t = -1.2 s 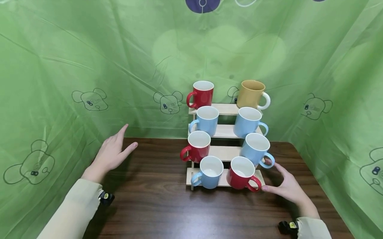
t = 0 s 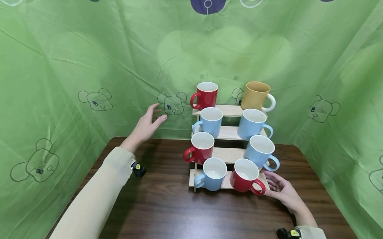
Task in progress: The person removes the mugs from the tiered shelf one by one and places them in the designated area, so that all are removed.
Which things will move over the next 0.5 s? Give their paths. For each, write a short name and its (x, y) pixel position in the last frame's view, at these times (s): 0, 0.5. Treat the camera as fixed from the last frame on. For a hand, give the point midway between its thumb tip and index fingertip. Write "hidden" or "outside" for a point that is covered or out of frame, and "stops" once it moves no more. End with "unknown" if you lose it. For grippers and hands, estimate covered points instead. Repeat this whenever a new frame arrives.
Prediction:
left hand: (161, 109) (184, 94)

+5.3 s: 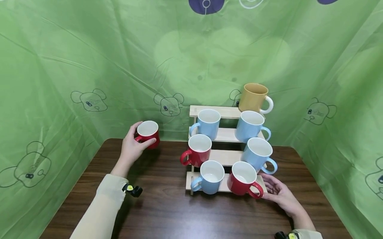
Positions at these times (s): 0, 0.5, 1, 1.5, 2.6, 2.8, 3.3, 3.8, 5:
red mug: (148, 133) (148, 142) (152, 147) stops
left hand: (146, 131) (146, 139) (151, 144) (153, 145) (152, 147) (152, 147) (151, 142) (158, 151) (187, 177)

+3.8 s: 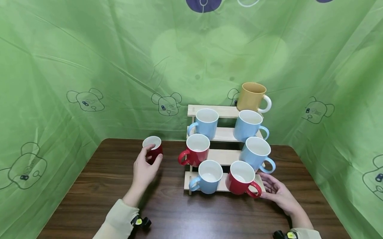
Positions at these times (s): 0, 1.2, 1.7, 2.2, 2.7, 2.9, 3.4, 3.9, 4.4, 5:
left hand: (155, 151) (186, 177) (188, 182) stops
right hand: (259, 184) (260, 184) (259, 184) (259, 185) (260, 185) (260, 184) (266, 180) (277, 161) (283, 132) (274, 94)

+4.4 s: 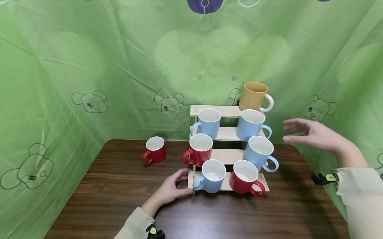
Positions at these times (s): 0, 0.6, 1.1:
right hand: (285, 131) (276, 93) (263, 88)

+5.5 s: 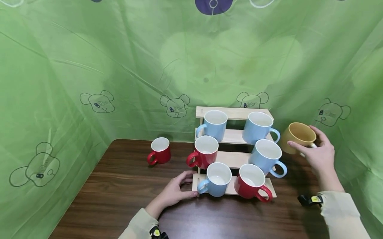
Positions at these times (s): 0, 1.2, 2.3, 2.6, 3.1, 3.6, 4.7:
yellow mug with white handle: (298, 138) (283, 154) (281, 152) (281, 152) (282, 152) (283, 155) (283, 155)
right hand: (302, 134) (286, 155) (282, 155) (282, 155) (282, 154) (283, 153) (288, 117)

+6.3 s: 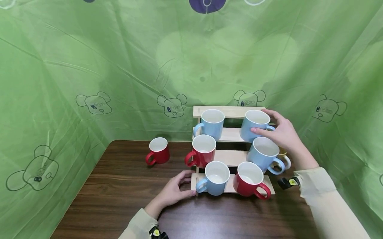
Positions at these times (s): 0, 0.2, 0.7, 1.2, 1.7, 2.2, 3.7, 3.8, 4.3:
light blue mug: (254, 125) (254, 125) (254, 125) (255, 125) (261, 120) (266, 117) (301, 117) (302, 118) (309, 127)
right hand: (259, 118) (258, 118) (258, 119) (258, 118) (264, 114) (269, 111) (307, 113) (309, 114) (315, 122)

